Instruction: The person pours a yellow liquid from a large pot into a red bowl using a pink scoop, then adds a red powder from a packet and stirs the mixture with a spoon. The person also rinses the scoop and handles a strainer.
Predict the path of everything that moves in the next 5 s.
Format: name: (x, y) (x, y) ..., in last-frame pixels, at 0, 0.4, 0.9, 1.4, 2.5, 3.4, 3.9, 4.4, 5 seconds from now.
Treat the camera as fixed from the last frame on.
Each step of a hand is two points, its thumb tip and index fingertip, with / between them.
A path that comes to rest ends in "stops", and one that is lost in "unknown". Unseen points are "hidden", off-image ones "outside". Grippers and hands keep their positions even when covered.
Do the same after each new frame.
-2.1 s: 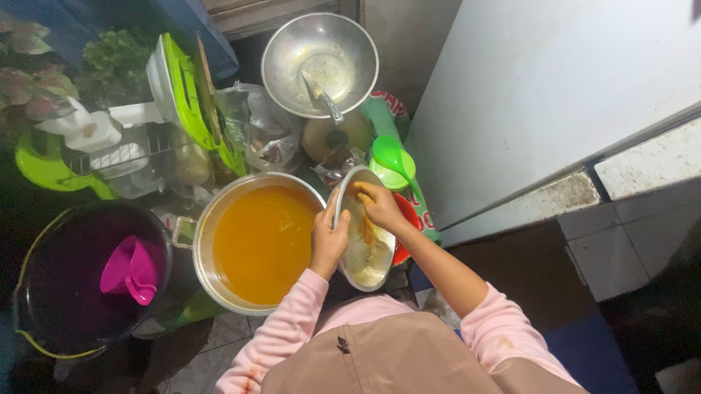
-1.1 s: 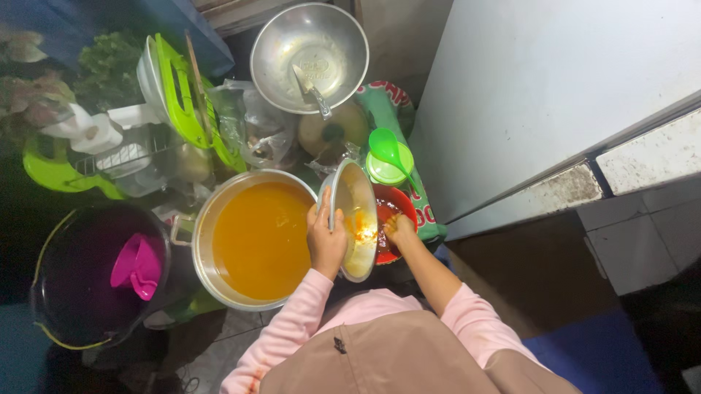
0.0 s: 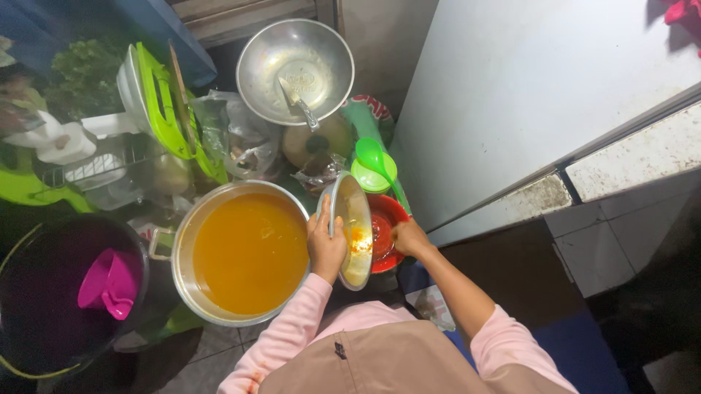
round metal strainer: (350, 231) (350, 235) (351, 235) (355, 232) (367, 230) (352, 220) (360, 235) (348, 226) (297, 198)
green plastic ladle: (375, 161) (375, 161) (375, 159) (375, 157) (299, 85) (273, 103) (265, 101) stops
left hand: (339, 222)/(327, 196) (340, 224)/(329, 198) (336, 225)/(322, 201) (340, 226)/(323, 204) (334, 233)/(320, 219) (319, 228)/(305, 215) (326, 239)/(314, 227) (307, 238)/(298, 224) (232, 233)/(231, 214)
right hand: (391, 235)/(384, 235) (396, 180)/(411, 176) (381, 173)/(385, 164) (388, 173)/(391, 163) (335, 106)/(330, 90) (289, 118)/(290, 118) (357, 127)/(359, 116) (364, 153)/(363, 116) (339, 150)/(337, 79)

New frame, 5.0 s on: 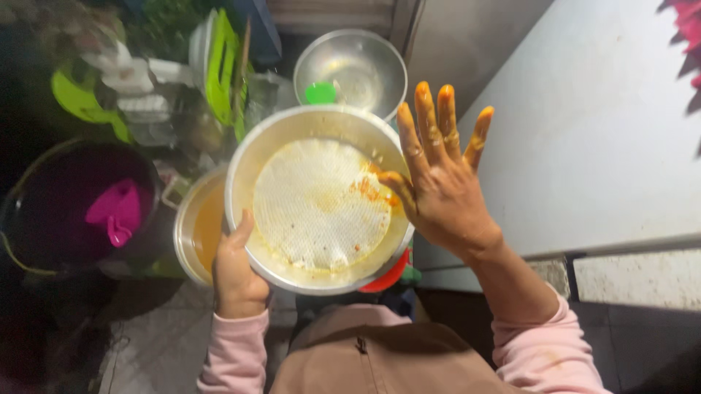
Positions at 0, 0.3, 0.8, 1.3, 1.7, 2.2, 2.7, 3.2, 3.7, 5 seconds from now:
round metal strainer: (321, 200) (329, 202) (316, 203) (322, 239) (321, 245) (320, 247) (305, 223) (298, 206) (308, 204) (329, 244)
green lidded plastic container: (393, 185) (393, 185) (393, 185) (393, 185) (392, 177) (390, 176) (428, 108) (369, 52) (369, 61) (362, 87)
left hand: (248, 213)/(253, 193) (255, 208)/(261, 190) (245, 214)/(248, 193) (261, 244)/(263, 227) (262, 251)/(263, 236) (259, 250)/(268, 240) (241, 233)/(252, 218) (229, 221)/(245, 206) (241, 216)/(257, 204) (292, 254)/(281, 232)
right hand: (383, 172)/(407, 106) (378, 187)/(398, 118) (417, 169)/(423, 137) (386, 205)/(400, 172) (383, 201)/(388, 167) (374, 201)/(391, 164) (423, 133)/(436, 66) (360, 75)/(382, 5) (356, 79)/(374, 16) (386, 242)/(388, 218)

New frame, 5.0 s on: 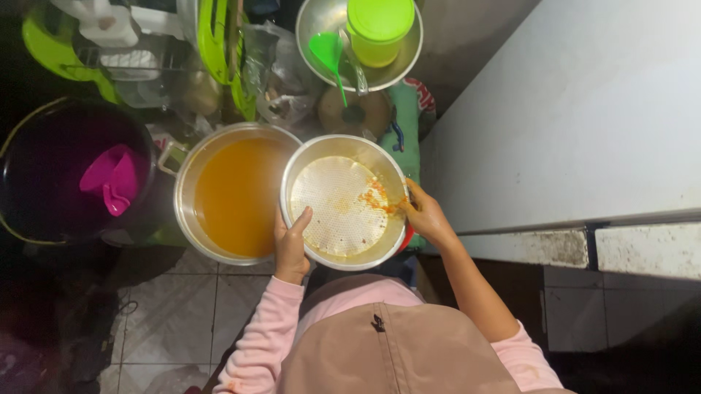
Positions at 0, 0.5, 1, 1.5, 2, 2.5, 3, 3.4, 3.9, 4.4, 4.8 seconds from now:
round metal strainer: (344, 202) (324, 220) (354, 225) (361, 217) (364, 214) (367, 218) (377, 210) (375, 212) (374, 212) (374, 212) (382, 207)
red plastic bowl: (406, 235) (386, 223) (404, 223) (416, 228) (443, 229) stops
left hand: (307, 211)/(295, 189) (296, 227)/(278, 201) (329, 227)/(317, 199) (345, 215)/(329, 187) (350, 210)/(335, 181) (351, 210)/(338, 182) (367, 202)/(354, 177) (374, 205)/(367, 178) (371, 210)/(367, 181) (362, 206)/(357, 180) (360, 197)/(352, 177)
right hand: (399, 203)/(403, 179) (408, 229)/(423, 212) (432, 219)/(433, 202) (436, 222)/(441, 201) (412, 211)/(416, 203) (401, 189)/(400, 194) (375, 209)/(365, 200) (394, 205)/(381, 200) (401, 207)/(395, 208) (387, 184)/(380, 189) (359, 221)/(347, 216)

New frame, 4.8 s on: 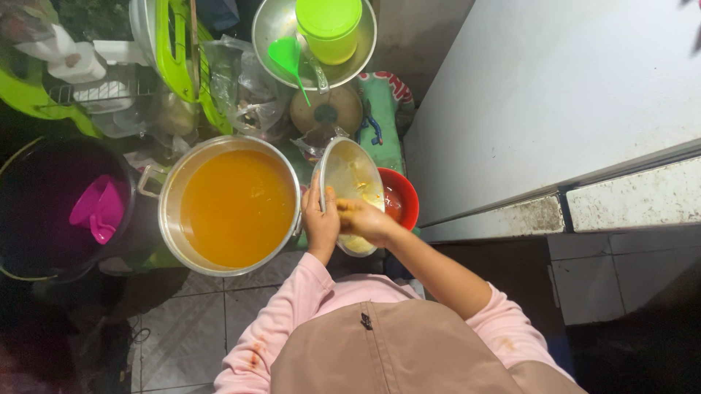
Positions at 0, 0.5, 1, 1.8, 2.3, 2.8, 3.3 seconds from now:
round metal strainer: (352, 197) (364, 200) (362, 207) (339, 247) stops
left hand: (330, 191)/(319, 172) (336, 193)/(327, 178) (333, 213)/(314, 206) (338, 260)/(299, 219) (332, 261)/(294, 223) (346, 259)/(310, 216) (329, 258)/(330, 226)
right hand: (335, 214)/(323, 212) (383, 237)/(376, 235) (393, 231)/(387, 220) (349, 248)/(359, 202) (344, 250)/(350, 205) (358, 250)/(370, 205) (374, 245)/(355, 219)

